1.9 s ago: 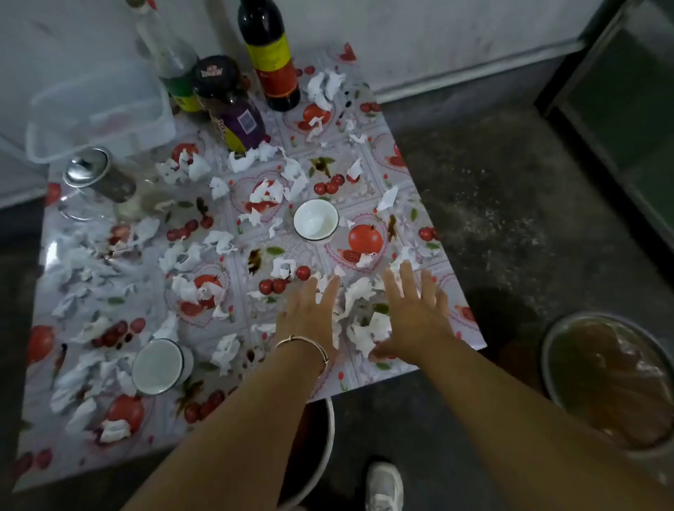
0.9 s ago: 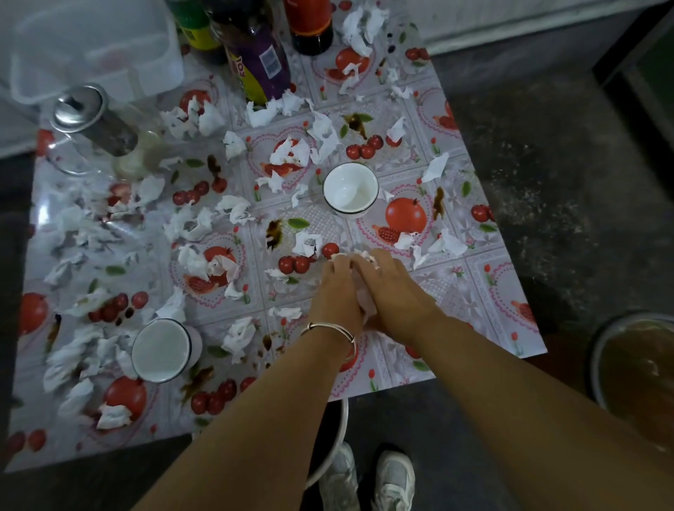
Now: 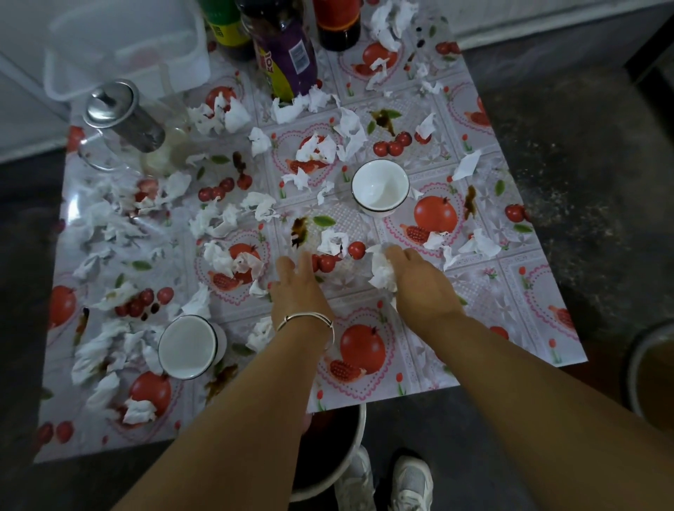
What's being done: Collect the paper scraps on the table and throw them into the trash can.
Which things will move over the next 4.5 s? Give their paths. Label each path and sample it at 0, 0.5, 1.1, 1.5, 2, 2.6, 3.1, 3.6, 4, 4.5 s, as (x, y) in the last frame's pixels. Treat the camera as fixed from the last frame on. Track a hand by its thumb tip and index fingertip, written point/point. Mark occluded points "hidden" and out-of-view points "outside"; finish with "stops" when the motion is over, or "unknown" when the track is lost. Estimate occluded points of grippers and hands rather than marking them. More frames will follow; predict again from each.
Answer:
white paper scraps bunch: (382, 270) (410, 267) (463, 262) (470, 247) (501, 219) (500, 282) (501, 240) (500, 157) (436, 120) (413, 124)
white paper scraps bunch: (333, 242) (347, 246) (398, 267) (440, 221) (442, 208) (445, 194) (471, 170) (449, 171) (387, 130) (365, 124)
left hand: (302, 305)/(306, 255) (338, 270)/(347, 220) (383, 259)/(396, 249) (433, 222)/(441, 195) (428, 189)/(413, 184) (431, 194)/(431, 176) (451, 187)/(474, 144) (439, 160)/(436, 154) (373, 122)/(377, 105) (357, 127)/(362, 122)
right hand: (408, 281)/(388, 247) (433, 274)/(416, 243) (472, 275)/(498, 219) (489, 250)/(476, 229) (512, 234)/(498, 208) (487, 294)/(477, 249) (495, 239)/(490, 230) (492, 155)/(492, 156) (441, 122)/(438, 104) (425, 125)/(419, 117)

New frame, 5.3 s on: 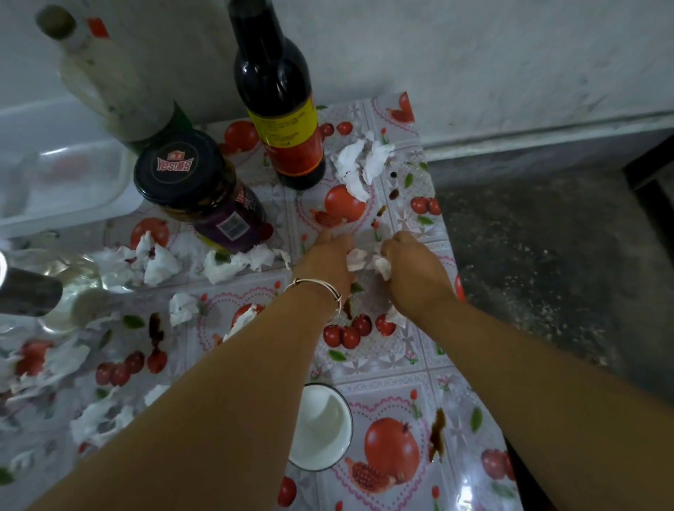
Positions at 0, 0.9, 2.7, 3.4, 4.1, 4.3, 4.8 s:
white paper scraps bunch: (381, 267) (397, 241) (399, 241) (436, 293) outside outside outside
white paper scraps bunch: (356, 259) (372, 159) (358, 196) (368, 268) (611, 472) outside outside
left hand: (348, 266)/(347, 241) (370, 179)/(360, 142) (343, 201)/(347, 175) (364, 278)/(357, 242) (627, 497)/(616, 473) outside outside
right hand: (392, 262)/(383, 252) (396, 241)/(388, 229) (402, 238)/(395, 227) (424, 302)/(422, 290) (637, 493)/(614, 466) outside outside

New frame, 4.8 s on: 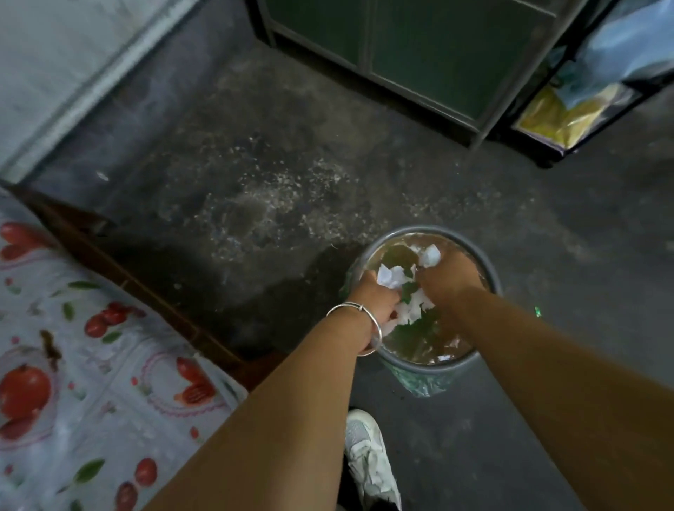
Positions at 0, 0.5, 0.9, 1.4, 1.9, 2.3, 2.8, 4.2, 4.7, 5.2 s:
white paper scraps bunch: (429, 256) (407, 301) (407, 301) hidden hidden hidden hidden hidden hidden hidden
white paper scraps bunch: (392, 278) (401, 297) (401, 297) hidden hidden hidden hidden hidden hidden hidden
left hand: (402, 293)/(392, 276) (401, 261)/(395, 282) (339, 239)/(363, 258) (141, 250)/(183, 254) outside outside outside outside outside outside
right hand: (421, 265)/(424, 263) (437, 264)/(435, 273) (374, 238)/(366, 241) (185, 226)/(171, 237) outside outside outside outside outside outside

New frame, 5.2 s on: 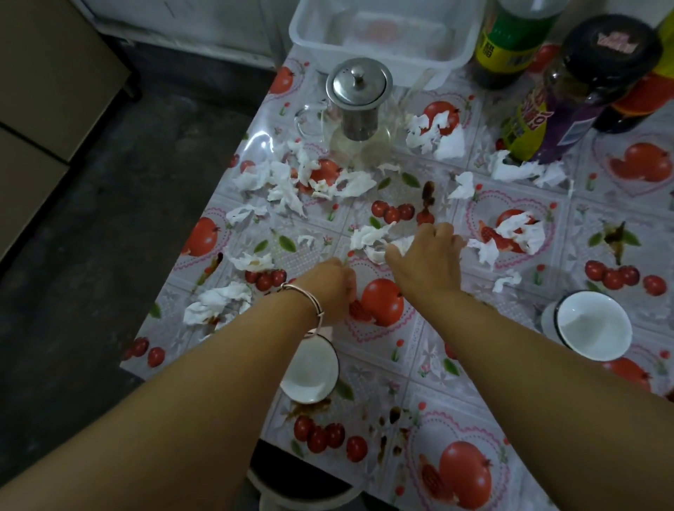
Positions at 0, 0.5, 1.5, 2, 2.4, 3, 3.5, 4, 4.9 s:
large wad of white paper scraps: (395, 247) (337, 253) (266, 324) (233, 319) (214, 319) (211, 313) (241, 311) (285, 292) (342, 247)
left hand: (338, 288)/(349, 288) (313, 325)/(334, 301) (228, 322)/(249, 318) (234, 387)/(232, 356) (220, 354)/(210, 349) (206, 338)/(211, 293) (191, 311)/(197, 296) (245, 265)/(218, 265) (270, 226)/(281, 224)
right hand: (392, 239)/(419, 232) (347, 249)/(348, 241) (295, 299)/(290, 303) (262, 346)/(262, 334) (243, 330)/(243, 326) (225, 321)/(217, 308) (242, 311)/(236, 300) (262, 305)/(292, 307) (326, 250)/(336, 233)

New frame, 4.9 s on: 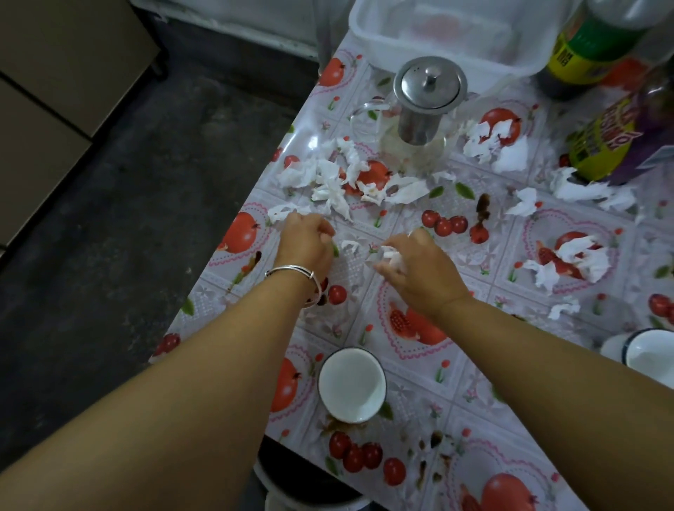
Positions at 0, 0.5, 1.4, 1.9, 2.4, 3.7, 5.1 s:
large wad of white paper scraps: (391, 257) (386, 267) (352, 201) (350, 199) (350, 204) (346, 208) (452, 252)
left hand: (317, 228)/(327, 227) (340, 228)/(336, 230) (331, 196)/(291, 154) (341, 200)/(327, 192) (343, 207)/(345, 172) (358, 209)/(346, 181) (501, 274)/(505, 273)
right hand: (375, 260)/(385, 242) (416, 268)/(408, 261) (382, 212)/(412, 168) (368, 204)/(394, 187) (390, 212)/(363, 174) (371, 212)/(359, 201) (500, 275)/(495, 259)

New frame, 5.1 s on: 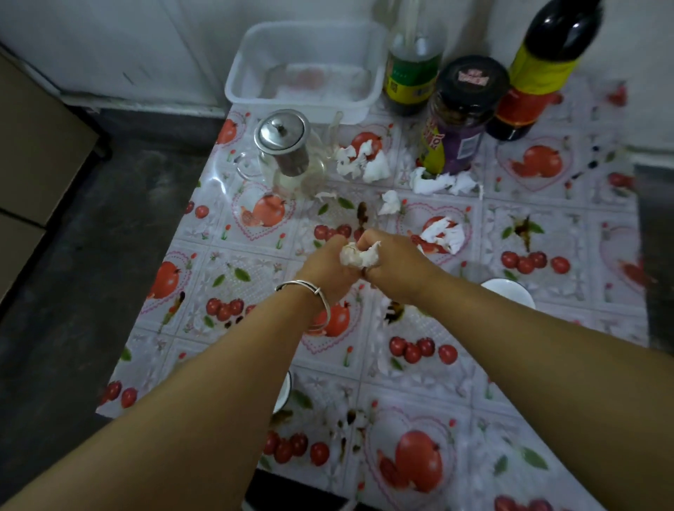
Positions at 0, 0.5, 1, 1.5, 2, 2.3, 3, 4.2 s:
large wad of white paper scraps: (360, 255) (443, 298) (627, 409) outside outside outside outside hidden
left hand: (359, 263)/(355, 262) (467, 345)/(467, 352) outside outside outside outside outside (440, 291)/(417, 250)
right hand: (355, 264)/(352, 253) (454, 349)/(450, 331) outside outside outside outside outside (453, 256)/(441, 226)

